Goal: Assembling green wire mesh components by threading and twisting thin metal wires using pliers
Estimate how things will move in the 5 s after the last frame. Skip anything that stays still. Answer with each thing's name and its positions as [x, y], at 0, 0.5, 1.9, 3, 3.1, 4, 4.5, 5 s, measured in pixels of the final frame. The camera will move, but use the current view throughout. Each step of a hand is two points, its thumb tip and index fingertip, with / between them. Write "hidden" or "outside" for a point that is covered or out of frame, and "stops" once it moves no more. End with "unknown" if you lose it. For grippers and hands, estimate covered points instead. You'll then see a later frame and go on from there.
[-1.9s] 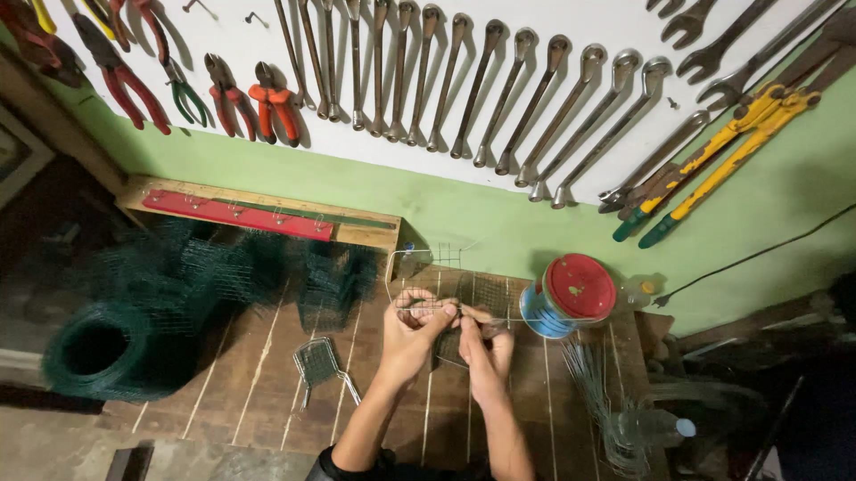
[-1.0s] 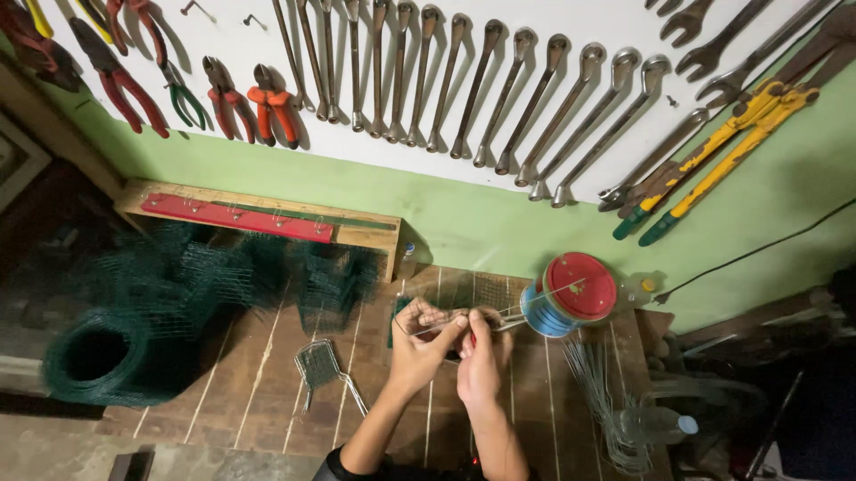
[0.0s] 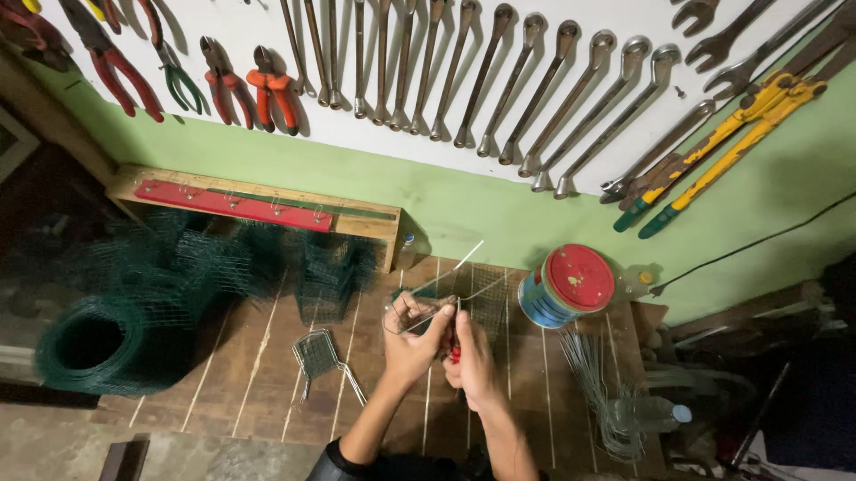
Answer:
red-handled needle-nose pliers: [456, 343] [473, 317] [467, 319] [473, 329] [477, 337] [521, 341] [512, 344] [518, 349]
bent wire frame with green mesh square: [431, 297] [428, 289] [434, 291] [433, 291] [434, 289] [487, 285] [487, 291] [496, 296]
left hand: [447, 307]/[427, 317] [444, 309]/[428, 309] [435, 306]/[426, 300] [448, 317]/[432, 305] [451, 318]/[436, 305] [485, 325]/[485, 291] [487, 325]/[487, 299] [500, 332]/[497, 304]
right hand: [468, 314]/[454, 337] [462, 313]/[474, 298] [459, 315]/[467, 298] [461, 330]/[470, 313] [455, 342]/[468, 326] [525, 317]/[509, 322] [506, 323]/[499, 317] [514, 329]/[506, 326]

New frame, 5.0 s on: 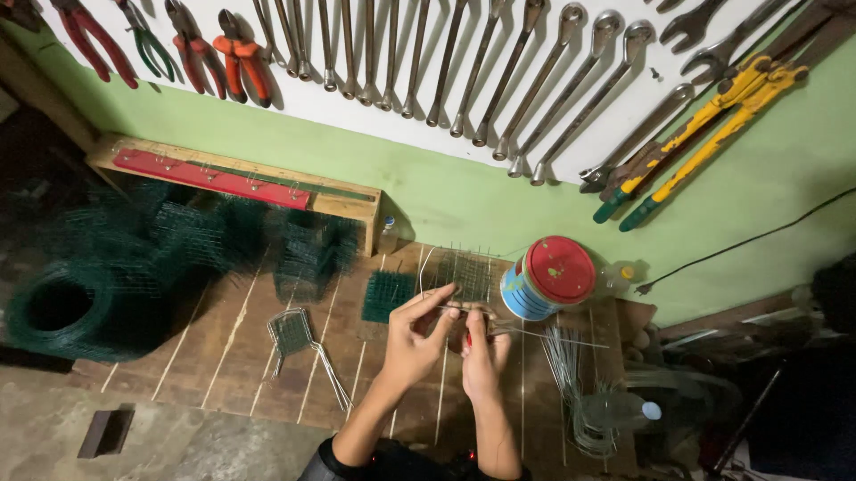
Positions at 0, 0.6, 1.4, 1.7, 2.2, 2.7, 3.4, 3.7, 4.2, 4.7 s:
red-handled needle-nose pliers: [479, 334] [486, 331] [488, 341] [489, 333] [462, 340] [454, 336] [449, 338] [468, 315] [474, 315] [475, 325]
bent wire frame with green mesh square: [457, 279] [458, 283] [467, 288] [468, 290] [432, 274] [434, 279] [443, 288] [441, 285] [448, 295] [443, 292]
left hand: [456, 314]/[455, 287] [455, 320]/[452, 291] [464, 323]/[467, 300] [464, 326]/[466, 295] [432, 304]/[433, 284] [442, 310]/[441, 294] [439, 315]/[442, 298] [440, 321]/[443, 303] [444, 331]/[448, 312] [451, 329]/[451, 315]
right hand: [476, 314]/[468, 311] [466, 320]/[469, 316] [476, 319]/[473, 317] [483, 316]/[483, 316] [476, 325]/[457, 312] [458, 323]/[451, 312] [457, 314]/[441, 334] [461, 319]/[467, 298] [461, 327]/[463, 303] [460, 323]/[463, 312]

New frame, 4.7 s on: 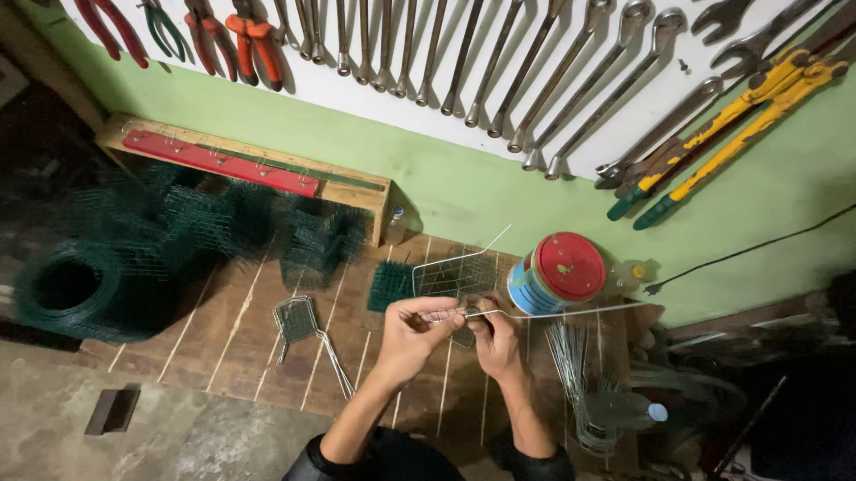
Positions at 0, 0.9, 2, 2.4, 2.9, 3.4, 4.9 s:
red-handled needle-nose pliers: [481, 318] [461, 327] [475, 320] [448, 309] [445, 302] [443, 306] [425, 317]
bent wire frame with green mesh square: [451, 283] [440, 280] [442, 259] [412, 248] [411, 238] [408, 239] [390, 256]
left hand: [458, 321]/[458, 306] [445, 309]/[444, 293] [418, 295]/[416, 268] [396, 281]/[391, 260] [397, 275]/[395, 243] [398, 269]/[391, 242] [387, 285]/[380, 260]
right hand: [467, 315]/[470, 304] [462, 319]/[458, 308] [483, 293]/[465, 295] [454, 286]/[439, 288] [453, 276]/[441, 278] [450, 280]/[436, 278] [425, 292]/[408, 297]

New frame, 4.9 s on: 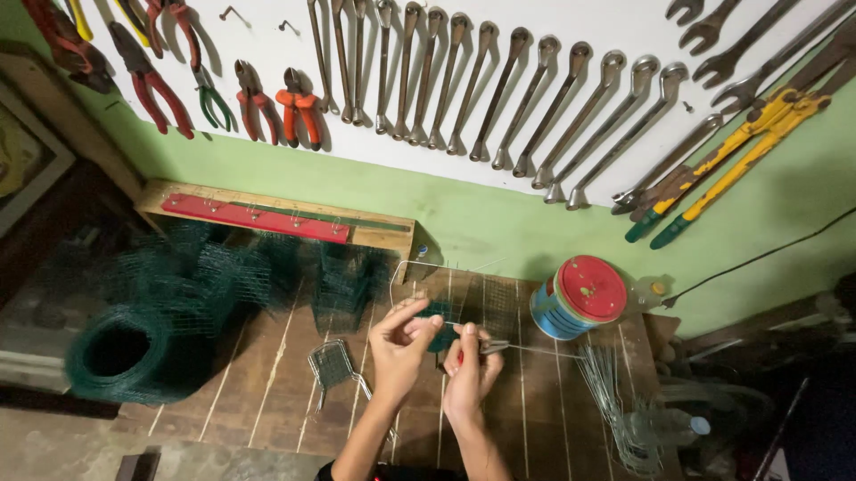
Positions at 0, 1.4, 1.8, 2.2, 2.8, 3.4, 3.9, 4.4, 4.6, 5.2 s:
red-handled needle-nose pliers: [475, 351] [471, 353] [471, 352] [482, 347] [470, 339] [493, 340] [488, 343] [474, 347] [474, 349] [484, 343]
bent wire frame with green mesh square: [435, 294] [427, 295] [429, 296] [437, 298] [448, 297] [457, 295] [456, 300] [450, 304] [449, 300] [460, 297]
left hand: [435, 323]/[425, 298] [439, 325]/[429, 298] [440, 325]/[433, 301] [428, 318]/[417, 287] [434, 321]/[414, 309] [438, 323]/[431, 293] [439, 332]/[429, 299] [438, 333]/[429, 307] [433, 329]/[424, 305] [453, 340]/[440, 300]
right hand: [472, 327]/[456, 333] [467, 330]/[458, 337] [469, 329]/[461, 341] [484, 326]/[470, 331] [453, 338]/[450, 326] [461, 338]/[464, 325] [461, 337]/[459, 334] [459, 330]/[455, 332] [463, 329]/[454, 331] [481, 319]/[479, 333]

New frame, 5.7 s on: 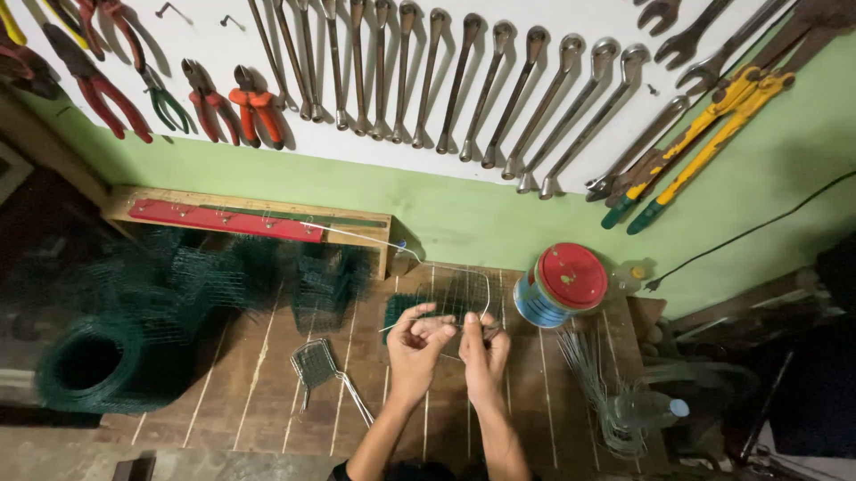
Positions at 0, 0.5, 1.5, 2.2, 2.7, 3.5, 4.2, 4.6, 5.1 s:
red-handled needle-nose pliers: [483, 339] [494, 332] [521, 349] [517, 349] [517, 351] [520, 356] [520, 359] [517, 356] [513, 356]
bent wire frame with green mesh square: [456, 294] [469, 291] [498, 305] [494, 306] [495, 307] [498, 310] [495, 318] [490, 320] [482, 320]
left hand: [449, 332]/[435, 306] [460, 328]/[442, 304] [473, 340]/[467, 329] [462, 332]/[459, 327] [464, 333]/[457, 333] [462, 331]/[455, 329] [458, 339]/[446, 343] [456, 338]/[445, 333] [453, 342]/[438, 340]
right hand: [472, 316]/[469, 339] [485, 315]/[480, 331] [514, 326]/[509, 344] [510, 328]/[502, 344] [509, 329]/[502, 347] [511, 333]/[505, 349] [510, 338]/[503, 342] [507, 337]/[501, 348] [502, 337]/[496, 350]

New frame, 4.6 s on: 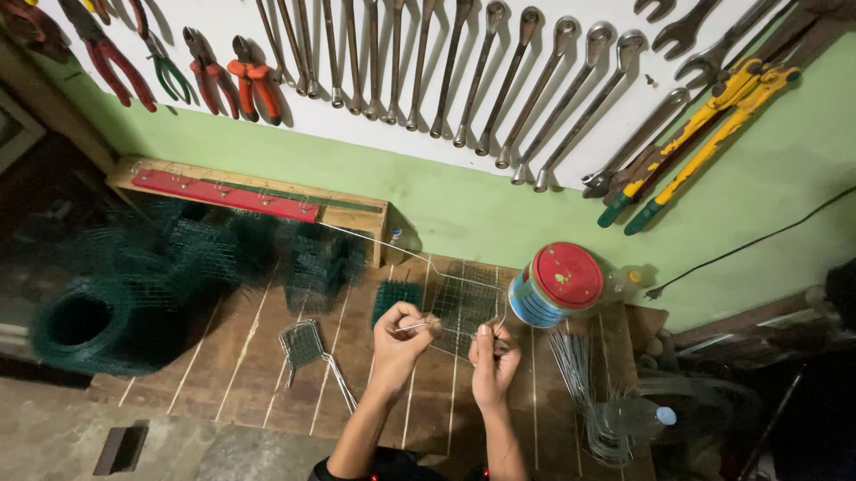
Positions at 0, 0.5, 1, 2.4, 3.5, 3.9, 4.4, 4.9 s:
red-handled needle-nose pliers: [492, 349] [489, 348] [483, 348] [353, 336] [402, 386] [457, 382] [458, 362] [456, 369]
bent wire frame with green mesh square: [467, 310] [460, 310] [456, 310] [314, 312] [306, 336] stops
left hand: [432, 326]/[420, 320] [430, 330]/[415, 327] [426, 333]/[413, 320] [297, 327]/[295, 316] [309, 384]/[292, 364] [334, 392]/[321, 367] [478, 385]/[478, 372] [585, 442]/[575, 423]
right hand: [484, 328]/[477, 339] [480, 329]/[473, 342] [473, 327]/[467, 341] [332, 331]/[334, 338] [397, 392]/[396, 365] [463, 387]/[459, 372] [553, 406]/[555, 399] [595, 420]/[595, 412]

